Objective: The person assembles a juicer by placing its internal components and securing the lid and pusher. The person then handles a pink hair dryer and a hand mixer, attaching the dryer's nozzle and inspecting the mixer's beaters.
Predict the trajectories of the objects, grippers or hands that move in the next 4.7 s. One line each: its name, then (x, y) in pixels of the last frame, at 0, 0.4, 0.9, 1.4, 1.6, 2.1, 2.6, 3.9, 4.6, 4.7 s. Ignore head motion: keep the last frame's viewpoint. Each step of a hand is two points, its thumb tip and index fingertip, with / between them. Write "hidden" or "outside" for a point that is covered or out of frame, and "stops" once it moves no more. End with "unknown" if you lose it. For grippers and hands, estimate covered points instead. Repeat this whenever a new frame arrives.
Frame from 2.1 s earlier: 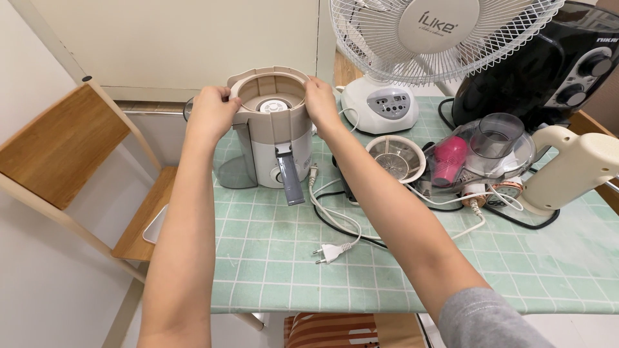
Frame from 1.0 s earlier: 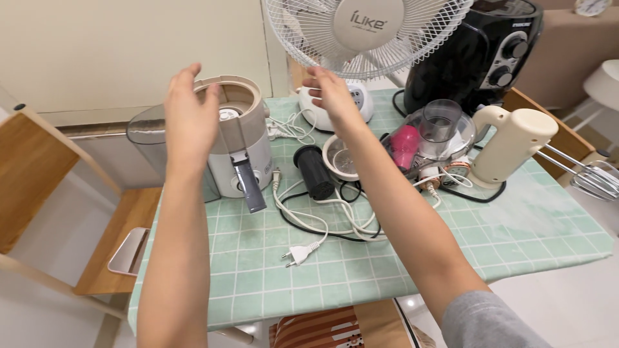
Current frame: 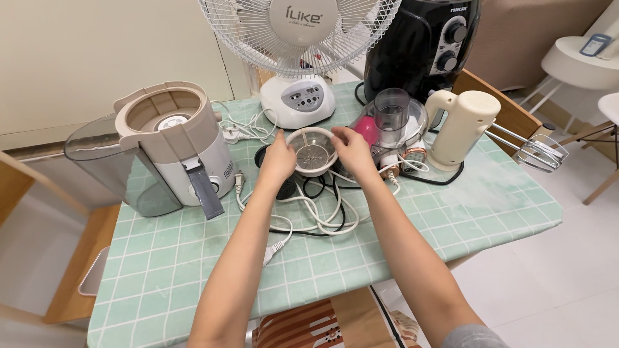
white-rimmed mesh filter basket: (312, 152) (312, 150) (270, 107) (150, 83) (134, 87) (145, 106) (146, 105) (149, 111) stops
left hand: (290, 146)/(279, 131) (286, 141)/(283, 131) (239, 110)/(237, 89) (109, 92)/(103, 64) (91, 96)/(85, 70) (120, 110)/(104, 94) (127, 112)/(110, 96) (120, 115)/(108, 108) (119, 112)/(113, 106) (121, 112)/(118, 107)
right hand: (333, 138)/(335, 129) (336, 146)/(333, 130) (301, 106)/(301, 85) (193, 73)/(187, 51) (176, 76)/(169, 58) (180, 93)/(171, 79) (181, 93)/(170, 80) (183, 95)/(177, 90) (184, 107)/(192, 100) (182, 109)/(192, 102)

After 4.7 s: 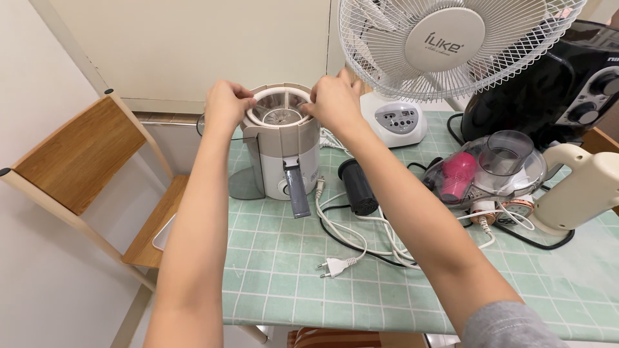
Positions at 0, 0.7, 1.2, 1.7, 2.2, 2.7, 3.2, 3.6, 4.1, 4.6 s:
left hand: (252, 103)/(250, 98) (249, 106)/(248, 100) (255, 109)/(246, 123) (259, 115)/(247, 130) (250, 101)/(246, 108) (260, 93)/(259, 98) (247, 104)/(246, 112) (247, 114)/(246, 127) (253, 109)/(246, 105) (376, 114)/(356, 74)
right hand: (304, 111)/(314, 106) (306, 103)/(311, 102) (298, 94)/(293, 91) (302, 94)/(291, 92) (316, 107)/(309, 105) (329, 120)/(309, 118) (330, 108)/(309, 106) (313, 107)/(302, 98) (321, 106)/(308, 82) (439, 101)/(433, 74)

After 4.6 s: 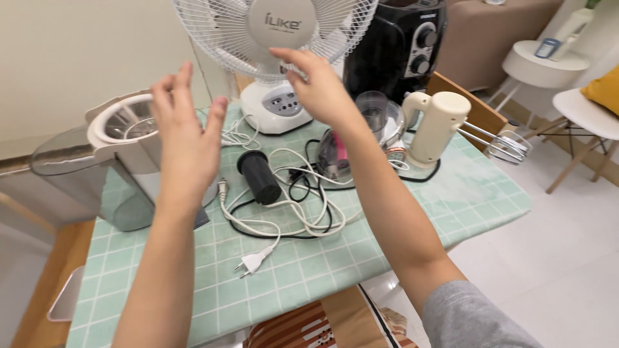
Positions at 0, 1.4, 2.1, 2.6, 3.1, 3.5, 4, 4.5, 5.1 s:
clear juicer lid with feed chute: (370, 126) (361, 131) (311, 96) (136, 86) (82, 109) (85, 118) (85, 119) stops
left hand: (223, 102)/(187, 64) (324, 135)/(316, 135) (273, 110)/(243, 90) (72, 86)/(33, 70) (5, 106)/outside (10, 117)/(8, 113) (8, 119)/(12, 114) (16, 122)/(29, 124) (13, 121)/(30, 125)
right hand: (289, 76)/(273, 51) (364, 121)/(386, 87) (325, 82)/(352, 46) (166, 67)/(194, 16) (95, 88)/(121, 41) (91, 99)/(115, 51) (87, 100)/(117, 56) stops

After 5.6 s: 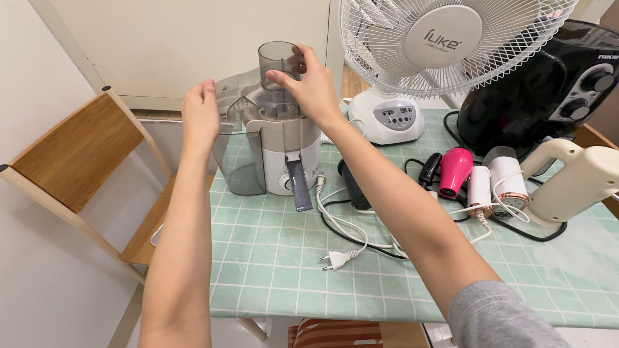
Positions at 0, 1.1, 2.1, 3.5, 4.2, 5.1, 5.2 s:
clear juicer lid with feed chute: (260, 94) (262, 94) (274, 95) stops
dark gray juicer locking latch: (299, 185) (299, 185) (299, 185) (300, 183) (297, 138) stops
left hand: (208, 80)/(210, 86) (216, 87)/(213, 87) (263, 96)/(264, 90) (288, 104)/(262, 93) stops
right hand: (267, 77)/(294, 46) (269, 74)/(293, 46) (277, 80)/(303, 53) (311, 187)/(298, 174) (299, 143)/(306, 144) (298, 145)/(307, 151) (298, 145)/(308, 152)

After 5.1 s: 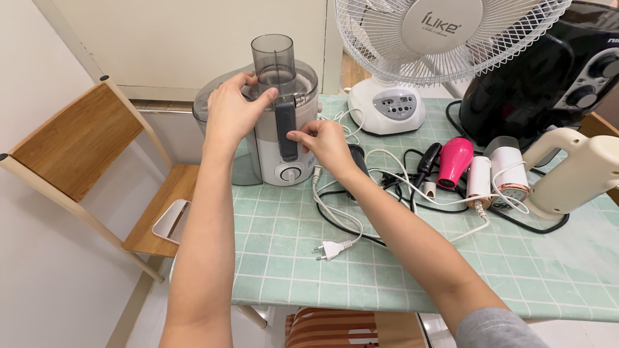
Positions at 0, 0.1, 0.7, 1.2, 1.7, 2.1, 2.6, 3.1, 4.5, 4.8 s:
left hand: (276, 92)/(254, 82) (277, 95)/(254, 83) (286, 110)/(253, 82) (286, 110)/(253, 82) (286, 111)/(253, 83) (288, 111)/(256, 83) (278, 83)/(252, 67) (347, 107)/(328, 75) (352, 158)/(336, 150) (349, 156)/(340, 143)
right hand: (289, 136)/(298, 143) (289, 137)/(300, 144) (291, 158)/(296, 161) (290, 157)/(296, 160) (290, 154)/(297, 159) (291, 154)/(298, 158) (312, 138)/(318, 141) (364, 124)/(365, 128) (362, 162)/(365, 158) (366, 160)/(370, 151)

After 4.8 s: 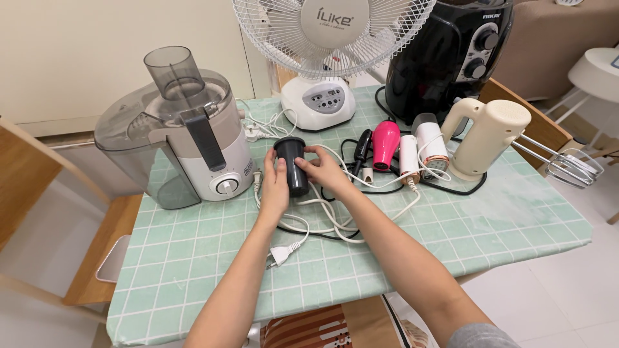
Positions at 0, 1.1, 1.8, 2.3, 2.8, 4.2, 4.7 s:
black cylindrical food pusher: (293, 166) (237, 62) outside (129, 16) (146, 44) (165, 79) (166, 80)
left hand: (279, 159)/(271, 147) (253, 87)/(204, 30) (134, 8)/outside (156, 38)/outside (140, 41)/(98, 6) (162, 69)/(140, 45) (144, 62)/(141, 48)
right hand: (298, 160)/(304, 150) (239, 77)/(248, 30) outside (159, 17)/outside (169, 52)/outside (178, 64)/(167, 46) (179, 67)/(168, 49)

